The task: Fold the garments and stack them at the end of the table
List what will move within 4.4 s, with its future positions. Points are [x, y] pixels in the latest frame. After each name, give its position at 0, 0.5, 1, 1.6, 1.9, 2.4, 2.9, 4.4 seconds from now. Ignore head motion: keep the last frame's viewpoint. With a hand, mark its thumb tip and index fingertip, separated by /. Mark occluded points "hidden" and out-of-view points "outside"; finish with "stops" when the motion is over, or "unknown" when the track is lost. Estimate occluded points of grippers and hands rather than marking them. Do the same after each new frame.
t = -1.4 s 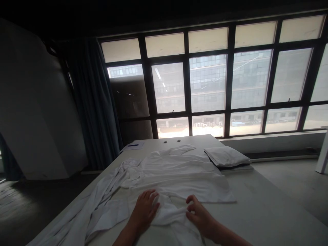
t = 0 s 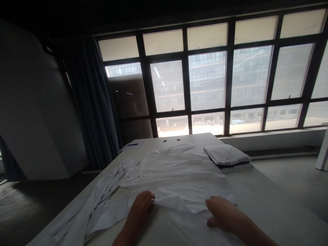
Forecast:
white long-sleeved shirt: [177, 183] [177, 188] [177, 187] [178, 188] [177, 189] stops
left hand: [152, 202]/[154, 201] [158, 211]/[160, 203] [150, 200]/[154, 199] [155, 211]/[156, 194] [153, 222]/[155, 204] [146, 204]/[149, 199] [150, 215]/[149, 193] [148, 213]/[147, 194]
right hand: [211, 229]/[207, 213] [208, 205]/[207, 203] [207, 191]/[202, 183] [209, 208]/[204, 201] [207, 215]/[203, 205] [198, 208]/[195, 190] [164, 198]/[164, 185] [215, 193]/[213, 182]

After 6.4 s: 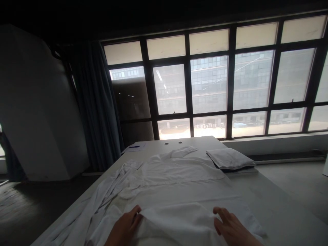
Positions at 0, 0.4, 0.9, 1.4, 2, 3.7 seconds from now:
left hand: [141, 212]/[142, 216] [142, 214]/[142, 216] [142, 215]/[141, 218] [142, 215]/[140, 219] [141, 217]/[140, 219] [137, 222]/[129, 226]
right hand: [224, 240]/[217, 231] [224, 231]/[217, 230] [224, 240]/[218, 234] [225, 241]/[218, 234] [232, 243]/[219, 234] [257, 227]/[242, 217]

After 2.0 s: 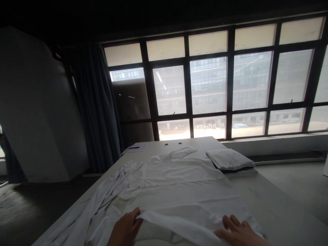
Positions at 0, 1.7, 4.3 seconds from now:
left hand: [140, 217]/[140, 220] [136, 223]/[129, 227] unknown
right hand: [231, 244]/[219, 234] [256, 227]/[242, 218] [203, 170]/[203, 164]

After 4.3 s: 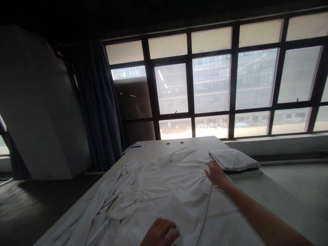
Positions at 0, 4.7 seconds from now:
right hand: [206, 171]/[207, 164] [201, 173]/[202, 171]

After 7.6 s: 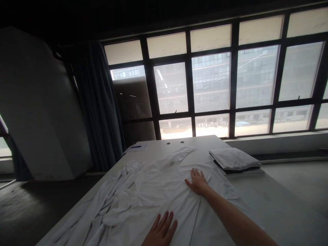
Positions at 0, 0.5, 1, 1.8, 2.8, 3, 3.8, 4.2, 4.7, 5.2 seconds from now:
white long-sleeved shirt: [177, 198] [177, 198] [179, 200] [182, 199] [183, 201] [182, 201] [183, 204] [182, 202] [184, 203] [185, 203]
left hand: [173, 245]/[178, 224] outside/[178, 224] outside/[179, 226] [168, 197]/[166, 185] [200, 209]/[196, 191] [196, 211]/[192, 192] [165, 203]/[166, 192] [159, 202]/[155, 189] [159, 202]/[155, 189] [194, 237]/[192, 209]
right hand: [186, 180]/[191, 171] [193, 198]/[196, 183] [216, 202]/[215, 189] [198, 201]/[199, 187] [199, 192]/[201, 181] [200, 191]/[202, 181] [224, 188]/[222, 184] [226, 189]/[223, 183] [216, 197]/[222, 185] [220, 190]/[220, 182]

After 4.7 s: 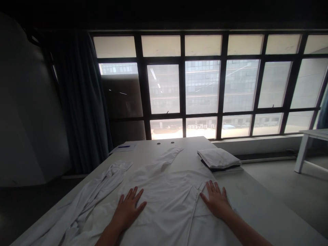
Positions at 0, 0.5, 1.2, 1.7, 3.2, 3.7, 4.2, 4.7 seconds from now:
white long-sleeved shirt: [170, 202] [172, 201] [171, 205] [173, 207] [178, 212] [175, 208] [175, 211] [174, 211]
left hand: [145, 202]/[142, 189] [178, 233]/[178, 207] [178, 232]/[178, 206] [180, 233]/[179, 206] [132, 235]/[136, 228] [160, 196]/[157, 184] [141, 196]/[138, 185] [140, 195]/[137, 186]
right hand: [201, 194]/[207, 183] [205, 188]/[205, 180] [212, 217]/[209, 197] [216, 216]/[212, 199] [232, 216]/[236, 217] [193, 193]/[196, 183] [208, 192]/[207, 183] [187, 192]/[188, 183]

